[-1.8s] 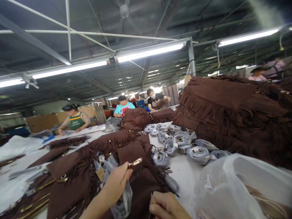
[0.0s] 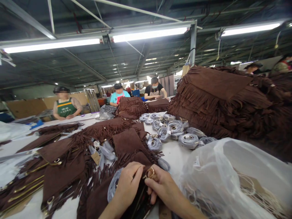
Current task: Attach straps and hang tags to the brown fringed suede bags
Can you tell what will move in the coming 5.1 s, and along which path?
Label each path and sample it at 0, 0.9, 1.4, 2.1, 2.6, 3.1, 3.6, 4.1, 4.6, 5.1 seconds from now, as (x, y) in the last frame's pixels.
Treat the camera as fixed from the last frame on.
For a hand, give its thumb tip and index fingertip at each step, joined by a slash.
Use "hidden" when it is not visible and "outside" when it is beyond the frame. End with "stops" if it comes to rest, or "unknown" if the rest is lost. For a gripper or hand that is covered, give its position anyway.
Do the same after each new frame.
brown fringed suede bag: (121, 195) (118, 198) (118, 202) (120, 206) (120, 206) (117, 217) (119, 218) (130, 184) (124, 189) (126, 189)
coiled strap in plastic wrap: (116, 185) (117, 187) (117, 187) (117, 187) (117, 187) (120, 193) (149, 180) outside (133, 214) outside
kraft hang tag with string: (165, 212) (163, 210) (164, 211) (164, 214) (164, 213) (164, 213) outside hidden hidden hidden
left hand: (141, 167)/(147, 174) (146, 178)/(149, 180) (147, 184)/(146, 183) (145, 189)/(149, 190) (132, 174)/(135, 166) (115, 183)/(119, 175) (138, 214)/(136, 188) (112, 186)/(114, 194) (112, 185)/(112, 195) (110, 182)/(111, 191)
right hand: (143, 182)/(147, 181) (149, 174)/(149, 175) (149, 181)/(153, 182) (160, 190)/(156, 195) (155, 175)/(155, 178) (149, 180)/(149, 185) (157, 171)/(158, 179) outside outside/(142, 217) outside

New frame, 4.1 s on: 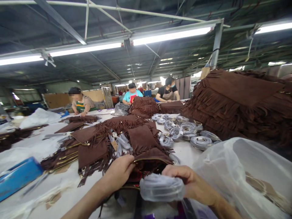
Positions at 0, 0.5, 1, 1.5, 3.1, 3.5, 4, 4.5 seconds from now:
brown fringed suede bag: (144, 167) (140, 169) (142, 170) (144, 176) (130, 172) (133, 164) (99, 137) (71, 116)
coiled strap in plastic wrap: (162, 187) (152, 179) (146, 188) hidden hidden hidden hidden hidden
left hand: (133, 163)/(133, 169) (133, 161)/(133, 168) (132, 159)/(132, 166) (143, 164)/(142, 172) unknown
right hand: (171, 196)/(165, 186) (158, 189)/(157, 185) (154, 201)/(157, 201) (149, 185)/(139, 171) (130, 169)/(129, 166) (168, 154)/(168, 158) unknown

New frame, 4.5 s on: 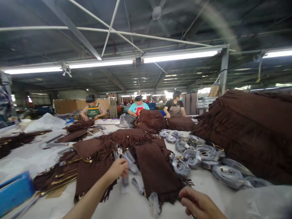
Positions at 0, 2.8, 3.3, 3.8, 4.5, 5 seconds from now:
right hand: (181, 200)/(182, 205) outside outside unknown

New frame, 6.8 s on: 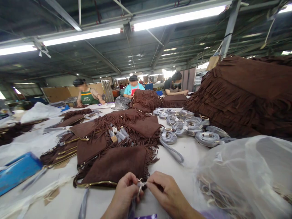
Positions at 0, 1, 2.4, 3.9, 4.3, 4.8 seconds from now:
kraft hang tag with string: (153, 186) (153, 190) (153, 191) (152, 176) (156, 184) (156, 174)
left hand: (138, 189)/(134, 184) (142, 193)/(144, 184) (144, 189)/(144, 195) (144, 177)/(143, 185) (137, 177)/(135, 180) (142, 179)/(145, 176)
right hand: (147, 183)/(148, 194) (151, 189)/(150, 197) (149, 189)/(149, 197) (148, 172)/(148, 178) (154, 200)/(153, 188) (155, 176)/(155, 176)

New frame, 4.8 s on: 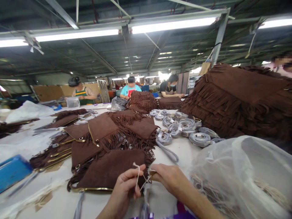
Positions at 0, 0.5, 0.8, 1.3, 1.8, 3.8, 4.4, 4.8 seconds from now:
brown fringed suede bag: (112, 171) (112, 171) (112, 171) (121, 167) (125, 166) (117, 161) stops
kraft hang tag with string: (153, 175) (147, 177) (130, 163) (137, 163) (144, 162) hidden hidden hidden
bundle of white plastic tag fasteners: hidden hidden hidden (3, 218) (3, 218) (3, 218) (24, 200) (13, 205)
left hand: (140, 179)/(143, 176) (146, 178)/(142, 184) (131, 168)/(128, 172) (130, 195)/(137, 161) (115, 164)/(112, 172) (96, 184)/(106, 180) (31, 195)/(39, 192) (35, 190)/(40, 191)
right hand: (153, 176)/(152, 176) (152, 170)/(151, 177) (154, 181)/(150, 183) (155, 182)/(158, 183) (155, 172)/(153, 175) (102, 160)/(96, 162) (77, 175)/(72, 182) (61, 194)/(63, 198)

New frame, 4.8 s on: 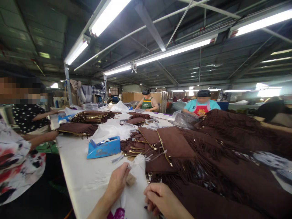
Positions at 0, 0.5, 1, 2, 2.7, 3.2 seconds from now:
brown fringed suede bag: (205, 204) (205, 204) (205, 204) (205, 204) (221, 215) outside
bundle of white plastic tag fasteners: (121, 173) (125, 178) (124, 181) (126, 180) hidden hidden
left hand: (128, 169)/(129, 172) (134, 174)/(135, 178) (137, 178)/(137, 180) (193, 198)/(199, 202) outside outside
right hand: (146, 194)/(145, 198) (160, 174)/(153, 175) (153, 179)/(154, 188) outside outside unknown

